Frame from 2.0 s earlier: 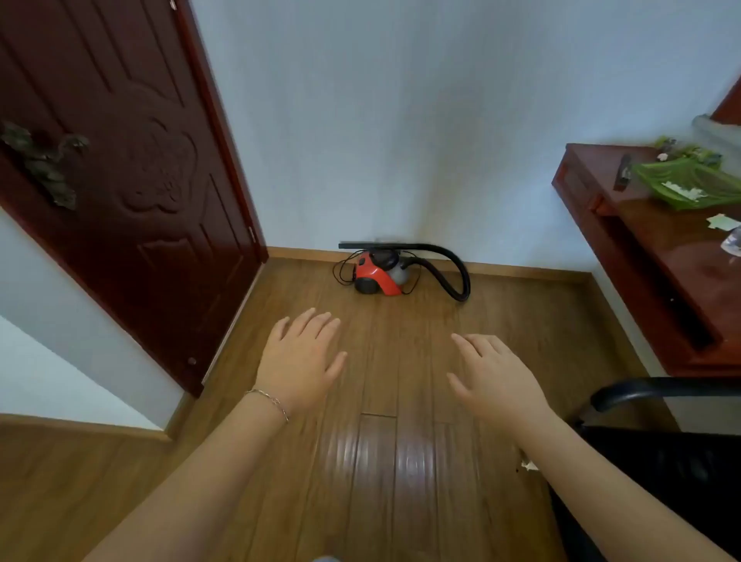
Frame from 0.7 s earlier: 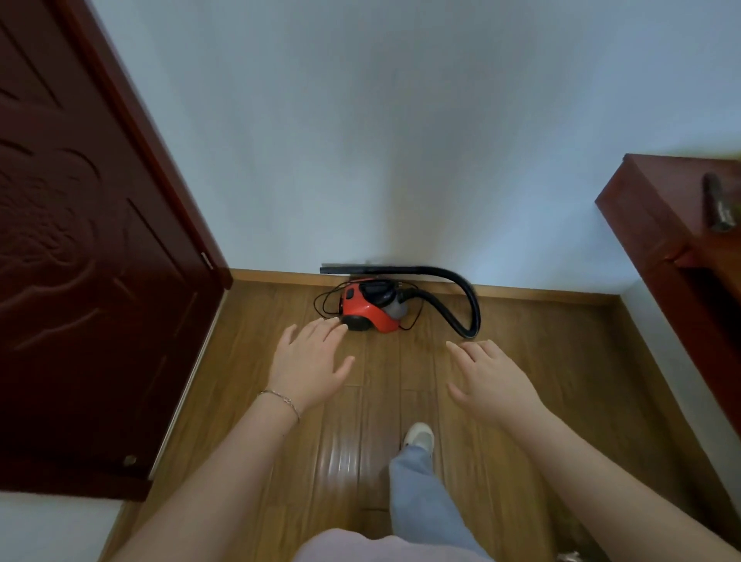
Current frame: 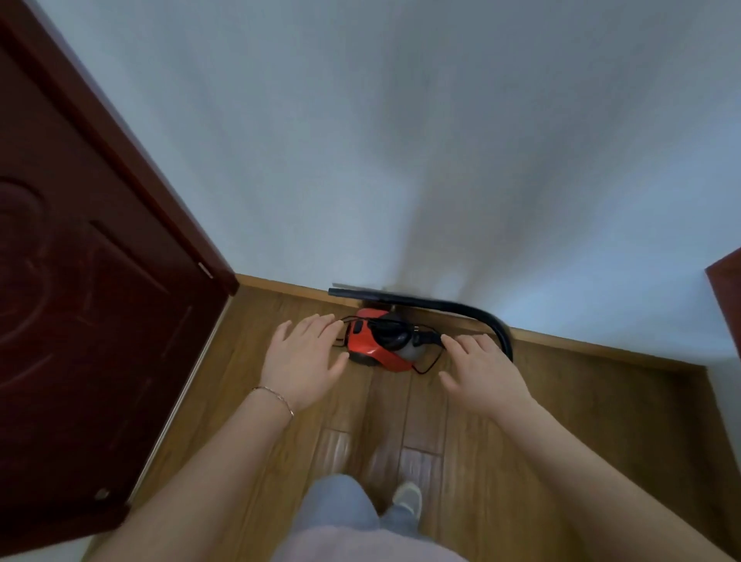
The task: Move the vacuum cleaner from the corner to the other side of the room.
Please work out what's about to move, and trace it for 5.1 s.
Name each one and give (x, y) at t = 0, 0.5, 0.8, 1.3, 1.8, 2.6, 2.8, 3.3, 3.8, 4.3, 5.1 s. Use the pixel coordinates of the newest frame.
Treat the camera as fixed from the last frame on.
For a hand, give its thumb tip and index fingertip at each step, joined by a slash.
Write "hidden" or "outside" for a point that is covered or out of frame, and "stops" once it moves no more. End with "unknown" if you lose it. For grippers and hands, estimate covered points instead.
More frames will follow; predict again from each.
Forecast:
red and black vacuum cleaner: (382, 340) (382, 340) (382, 340) (382, 340) (381, 337) (364, 319) (337, 305) (243, 343) outside outside outside
black vacuum wand with hose: (382, 298) (382, 298) (382, 298) (382, 298) (368, 296) (330, 282) (303, 253) (184, 297) outside hidden hidden
left hand: (348, 346)/(344, 313) (344, 268)/(339, 253) (351, 250)/(347, 241) (382, 305)/(371, 310) (383, 323)/(390, 324) (362, 305)/(370, 305) (331, 289)/(342, 289) (228, 327)/(245, 323) outside outside unknown
right hand: (439, 366)/(443, 330) (402, 276)/(403, 256) (395, 261)/(395, 246) (402, 296)/(401, 287) (401, 308)/(401, 298) (380, 287)/(376, 277) (354, 263)/(350, 253) (274, 272)/(245, 261) (80, 529)/outside outside unknown

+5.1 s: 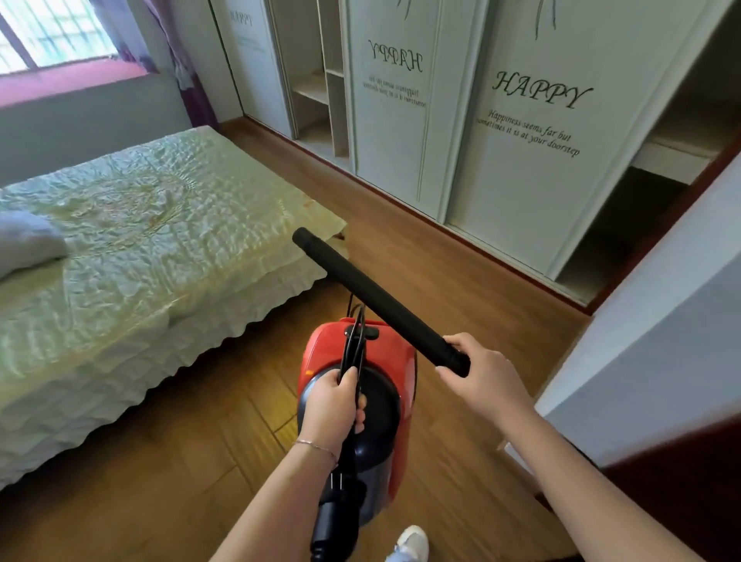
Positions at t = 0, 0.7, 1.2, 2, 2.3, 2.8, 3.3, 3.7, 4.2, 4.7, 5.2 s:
red and black vacuum cleaner: (357, 406) (357, 202) (370, 144) (369, 90) (343, 75) (311, 65) (281, 45) (252, 47) (219, 34) (202, 26) (177, 35)
black vacuum wand with hose: (380, 301) (373, 162) (383, 115) (362, 69) (335, 56) (299, 47) (268, 35) (238, 40) (207, 24) (185, 15) (154, 21)
left hand: (353, 370)/(365, 382) (360, 184)/(365, 190) (378, 132)/(378, 137) (370, 79)/(372, 84) (346, 66)/(347, 70) (311, 57)/(313, 59) (277, 38)/(279, 39) (248, 40)/(250, 41) (218, 29)/(219, 29) (198, 20)/(200, 23) (168, 30)/(171, 30)
right hand: (435, 367)/(439, 340) (398, 191)/(406, 179) (401, 138)/(407, 130) (386, 83)/(387, 76) (359, 67)/(359, 61) (322, 59)/(320, 54) (291, 48)/(287, 43) (259, 48)/(256, 45) (228, 34)/(225, 31) (206, 27)/(203, 25) (176, 31)/(170, 29)

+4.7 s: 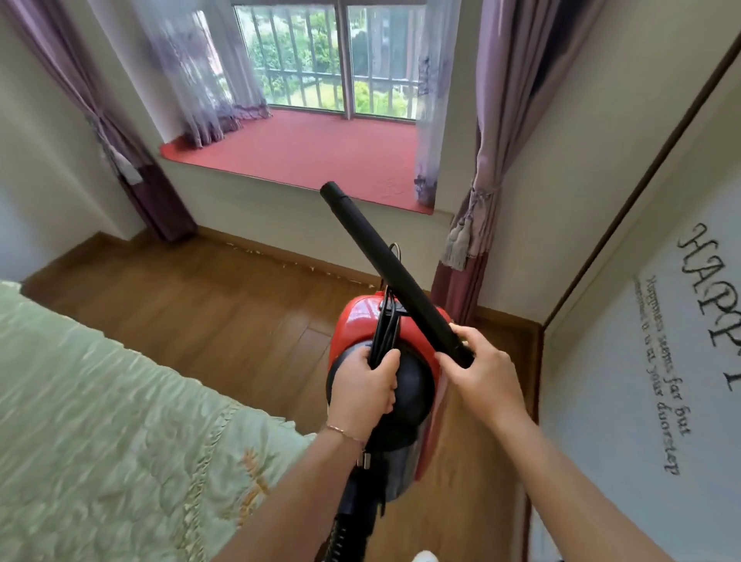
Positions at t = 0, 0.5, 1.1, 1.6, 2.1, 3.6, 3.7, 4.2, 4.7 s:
red and black vacuum cleaner: (386, 382) (361, 282) (268, 210) (208, 176) (143, 167) outside outside outside (49, 221)
black vacuum wand with hose: (396, 276) (345, 190) (235, 133) (169, 119) (101, 118) outside outside outside (29, 198)
left hand: (395, 352)/(394, 365) (356, 254)/(359, 262) (264, 194)/(269, 198) (196, 171)/(202, 173) (133, 163)/(137, 162) outside outside outside (51, 220)/(56, 224)
right hand: (436, 356)/(445, 326) (388, 256)/(387, 235) (290, 190)/(283, 177) (221, 167)/(214, 160) (157, 158)/(150, 153) (9, 125)/(2, 122) (5, 129)/outside (18, 165)/(16, 164) (83, 220)/(75, 213)

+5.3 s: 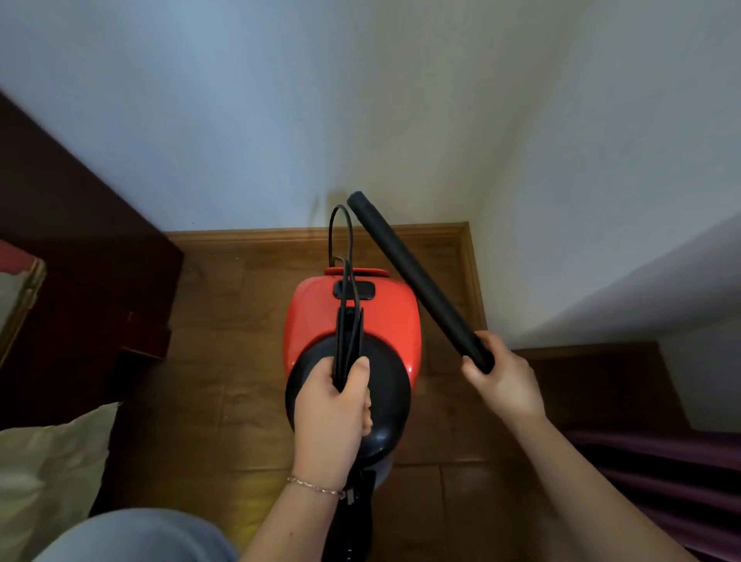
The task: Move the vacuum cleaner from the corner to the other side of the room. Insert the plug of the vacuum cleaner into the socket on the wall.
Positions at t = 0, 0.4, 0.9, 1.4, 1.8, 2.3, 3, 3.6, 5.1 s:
red and black vacuum cleaner: (351, 369) (355, 366) (362, 366) (362, 364) (361, 357) stops
black vacuum wand with hose: (419, 280) (427, 308) (424, 313) stops
left hand: (361, 355)/(360, 381) (366, 354)/(367, 372) (372, 353)/(375, 369) (359, 348)/(350, 337) (236, 432)/(247, 375) unknown
right hand: (464, 357)/(471, 334) (459, 359)/(461, 350) (467, 377)/(474, 347) (447, 366)/(450, 333) (452, 419)/(446, 359) unknown

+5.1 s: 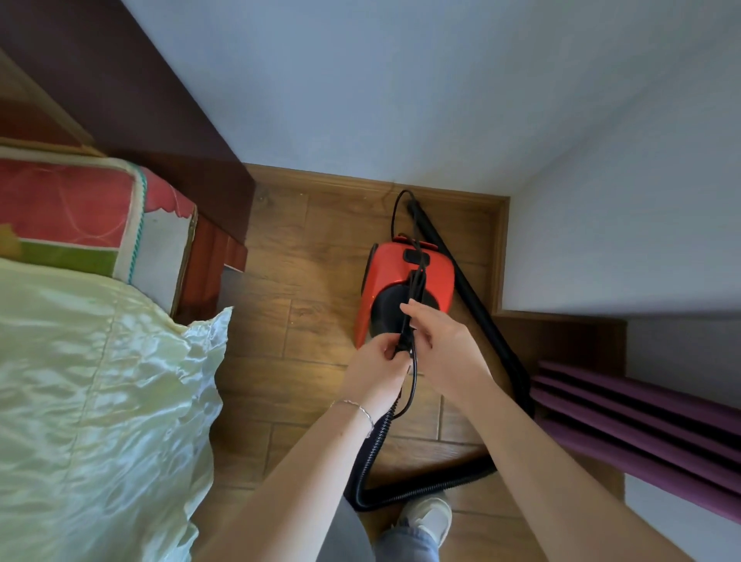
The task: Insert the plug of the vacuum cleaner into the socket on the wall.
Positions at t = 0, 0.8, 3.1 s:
red and black vacuum cleaner: (404, 295) (404, 295) (422, 292)
left hand: (404, 350)/(415, 353) (405, 337)/(407, 328) (298, 393)/(293, 384)
right hand: (419, 329)/(399, 300) (416, 329)/(423, 321) (446, 337)/(448, 325)

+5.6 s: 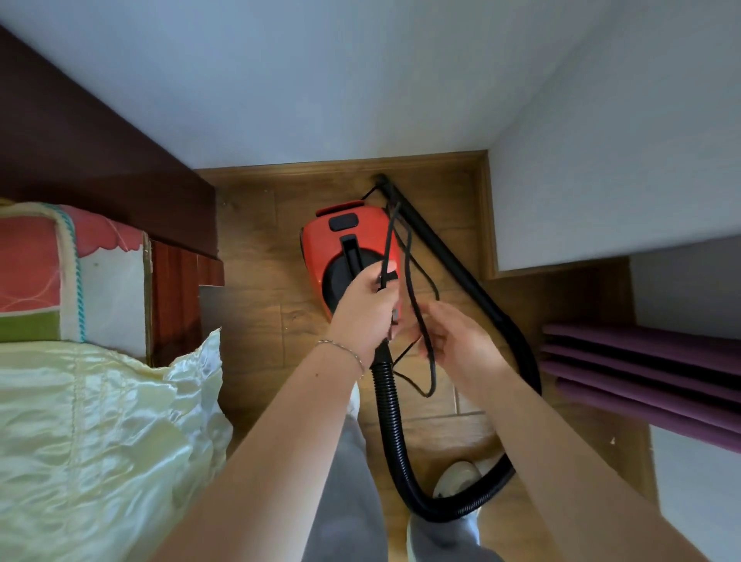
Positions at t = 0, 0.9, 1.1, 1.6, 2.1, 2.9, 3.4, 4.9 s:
black power plug with cord: (393, 212) (526, 260) (542, 192) outside outside outside outside outside
left hand: (396, 286)/(413, 276) (502, 285)/(522, 238) (479, 244)/(517, 232) (451, 194)/(487, 196) (432, 55)/(463, 25) (442, 46)/outside outside (412, 94)/outside
right hand: (425, 310)/(407, 316) (506, 277)/(500, 205) (529, 199)/(501, 185) outside outside outside outside outside

